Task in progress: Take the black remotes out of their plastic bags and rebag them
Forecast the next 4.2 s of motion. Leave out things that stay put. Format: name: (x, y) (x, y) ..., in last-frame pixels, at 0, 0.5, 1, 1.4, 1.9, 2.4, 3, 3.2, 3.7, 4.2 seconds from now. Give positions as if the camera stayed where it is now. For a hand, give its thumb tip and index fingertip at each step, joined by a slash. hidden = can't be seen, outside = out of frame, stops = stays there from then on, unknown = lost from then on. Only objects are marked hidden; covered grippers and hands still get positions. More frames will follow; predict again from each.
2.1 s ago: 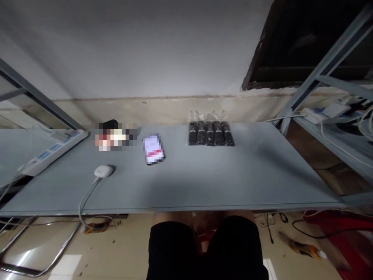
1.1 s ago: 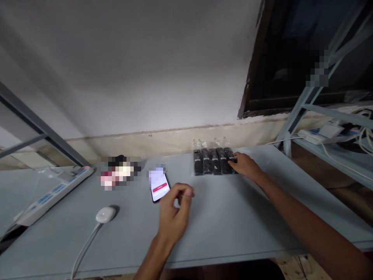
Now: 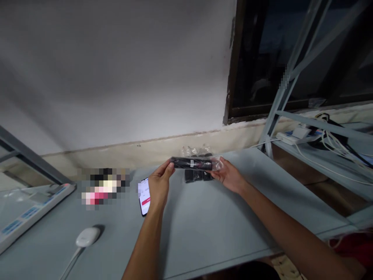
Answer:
black remote control: (192, 163) (202, 167) (206, 177) (222, 171) (225, 165) (213, 161) (206, 177) (204, 174) (201, 173) (198, 171)
clear plastic bag: (196, 163) (192, 157) (174, 178) (191, 187) (187, 189) (195, 189) (201, 194) stops
left hand: (172, 163)/(170, 159) (175, 138)/(174, 137) (201, 185)/(204, 168) (192, 191)/(195, 181) (214, 200)/(213, 184) (213, 205)/(211, 183) (207, 186)/(210, 175) (201, 183)/(203, 172) (189, 180)/(192, 169) (185, 179)/(186, 169)
right hand: (218, 157)/(211, 159) (215, 167)/(208, 166) (213, 178)/(205, 172) (230, 163)/(228, 160) (220, 159)/(218, 158) (214, 171)/(211, 164) (207, 184)/(204, 181) (207, 181)/(207, 173) (213, 178)/(215, 172) (214, 176)/(216, 175)

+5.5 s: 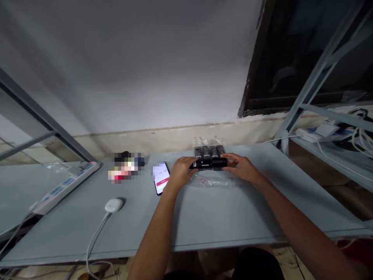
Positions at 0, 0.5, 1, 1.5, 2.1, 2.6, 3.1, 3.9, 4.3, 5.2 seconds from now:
black remote control: (209, 163) (209, 160) (209, 160) (210, 160) (211, 161) (213, 164) (218, 167) (232, 153) (231, 156) (222, 157)
clear plastic bag: (211, 182) (211, 182) (211, 182) (211, 182) (211, 182) (211, 182) (211, 182) (208, 179) (210, 174) (196, 197)
left hand: (196, 169)/(199, 159) (196, 167)/(199, 157) (196, 166)/(199, 157) (196, 166)/(199, 158) (200, 168)/(203, 158) (206, 170)/(210, 161) (215, 173)/(219, 162) (217, 187)/(219, 172) (212, 180)/(214, 168) (214, 168)/(215, 164)
right hand: (224, 167)/(222, 155) (224, 166)/(221, 154) (224, 165)/(221, 153) (224, 165)/(221, 154) (222, 160)/(217, 161) (223, 159)/(216, 160) (221, 164)/(226, 166) (232, 157)/(230, 145) (229, 160)/(242, 137) (218, 163)/(235, 141)

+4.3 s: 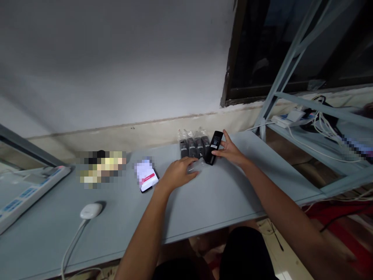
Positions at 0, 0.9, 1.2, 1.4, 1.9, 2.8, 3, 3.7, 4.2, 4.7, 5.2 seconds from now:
black remote control: (214, 147) (207, 147) (204, 153) (203, 158) (203, 195) (200, 189) (200, 187) (201, 184) (204, 182) (223, 156) (226, 144)
clear plastic bag: (194, 167) (181, 191) (195, 199) (197, 200) (202, 196) (200, 184) (201, 182) (202, 180) (205, 178) (223, 153) (225, 143)
left hand: (197, 172)/(198, 160) (198, 161)/(199, 157) (197, 160)/(195, 167) (197, 162)/(196, 167) (197, 158)/(197, 161) (196, 156)/(195, 158) (197, 160)/(195, 162) (195, 160)/(196, 157) (203, 162)/(199, 157) (193, 155)/(193, 153) (194, 156)/(195, 156)
right hand: (212, 152)/(224, 128) (202, 155)/(217, 132) (203, 158)/(208, 135) (202, 160)/(204, 140) (199, 166)/(203, 171) (202, 156)/(202, 159) (201, 159)/(200, 160) (202, 159)/(198, 158) (203, 157)/(203, 160) (219, 146)/(218, 139) (222, 137)/(222, 135)

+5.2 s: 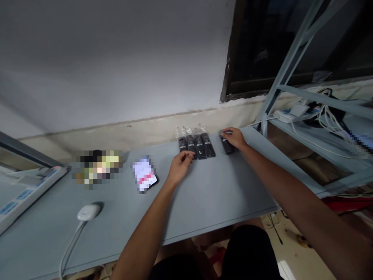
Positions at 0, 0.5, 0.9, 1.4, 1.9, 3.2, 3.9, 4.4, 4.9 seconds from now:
black remote control: (208, 145) (208, 145) (209, 150) (210, 146) (193, 144) (211, 158) (227, 149) (223, 146) (209, 147)
clear plastic bag: (207, 142) (207, 142) (208, 146) (214, 140) (195, 142) (192, 156) (193, 164) (200, 170) (194, 175)
left hand: (194, 155)/(195, 155) (192, 158)/(194, 160) (191, 157)/(193, 159) (200, 155)/(192, 148) (173, 144)/(169, 139) (165, 145)/(155, 139) (191, 168)/(196, 159) (202, 175)/(201, 163) (200, 164)/(203, 150)
right hand: (222, 135)/(223, 132) (208, 143)/(208, 140) (202, 148)/(207, 146) (203, 143)/(208, 139) (210, 134)/(204, 142) (216, 156)/(207, 150) (223, 141)/(222, 140) (207, 147)/(209, 141) (208, 157)/(207, 156)

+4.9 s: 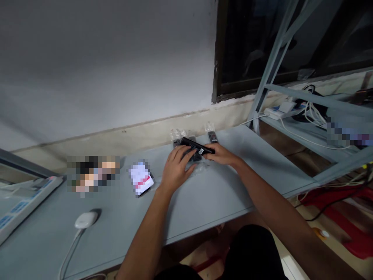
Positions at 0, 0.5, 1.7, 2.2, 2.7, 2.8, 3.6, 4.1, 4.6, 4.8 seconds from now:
black remote control: (198, 146) (199, 153) (193, 152) (194, 153) (194, 153) (194, 154) (195, 157) (199, 160) (194, 149) (210, 140)
left hand: (195, 164)/(197, 151) (192, 162)/(196, 152) (179, 161)/(183, 151) (181, 163)/(184, 152) (181, 163)/(185, 154) (181, 163)/(185, 154) (187, 164)/(192, 155) (193, 167)/(200, 161) (192, 162)/(196, 154) (201, 181)/(200, 160)
right hand: (203, 157)/(202, 157) (197, 158)/(197, 152) (206, 153)/(203, 148) (208, 156)/(203, 142) (208, 156)/(202, 142) (207, 156)/(202, 143) (198, 153)/(198, 155) (199, 158)/(201, 158) (201, 156)/(199, 154) (206, 148)/(205, 141)

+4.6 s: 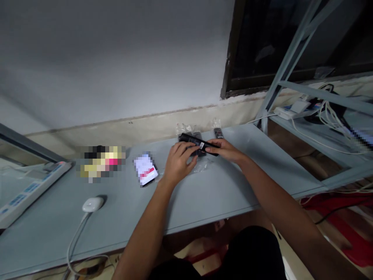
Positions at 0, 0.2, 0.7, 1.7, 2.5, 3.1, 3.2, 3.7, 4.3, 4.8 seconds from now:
black remote control: (199, 144) (215, 135) (211, 142) (196, 155) (196, 192) (193, 192) (194, 190) (194, 187) (200, 179) (204, 176)
clear plastic bag: (195, 166) (197, 168) (194, 161) (189, 196) (195, 190) (193, 187) (194, 184) (196, 182) (201, 174) (203, 173)
left hand: (196, 157)/(200, 148) (204, 176)/(204, 155) (196, 167)/(197, 153) (193, 156)/(192, 159) (194, 156)/(195, 159) (193, 153)/(193, 156) (192, 153)/(192, 156) (199, 160)/(195, 156) (198, 156)/(192, 151) (192, 156)/(193, 149)
right hand: (205, 151)/(203, 149) (210, 144)/(210, 137) (206, 147)/(225, 125) (199, 155)/(200, 137) (195, 166)/(196, 168) (197, 163)/(201, 167) (197, 158)/(200, 163) (202, 150)/(199, 148) (200, 153)/(199, 155) (202, 153)/(198, 153)

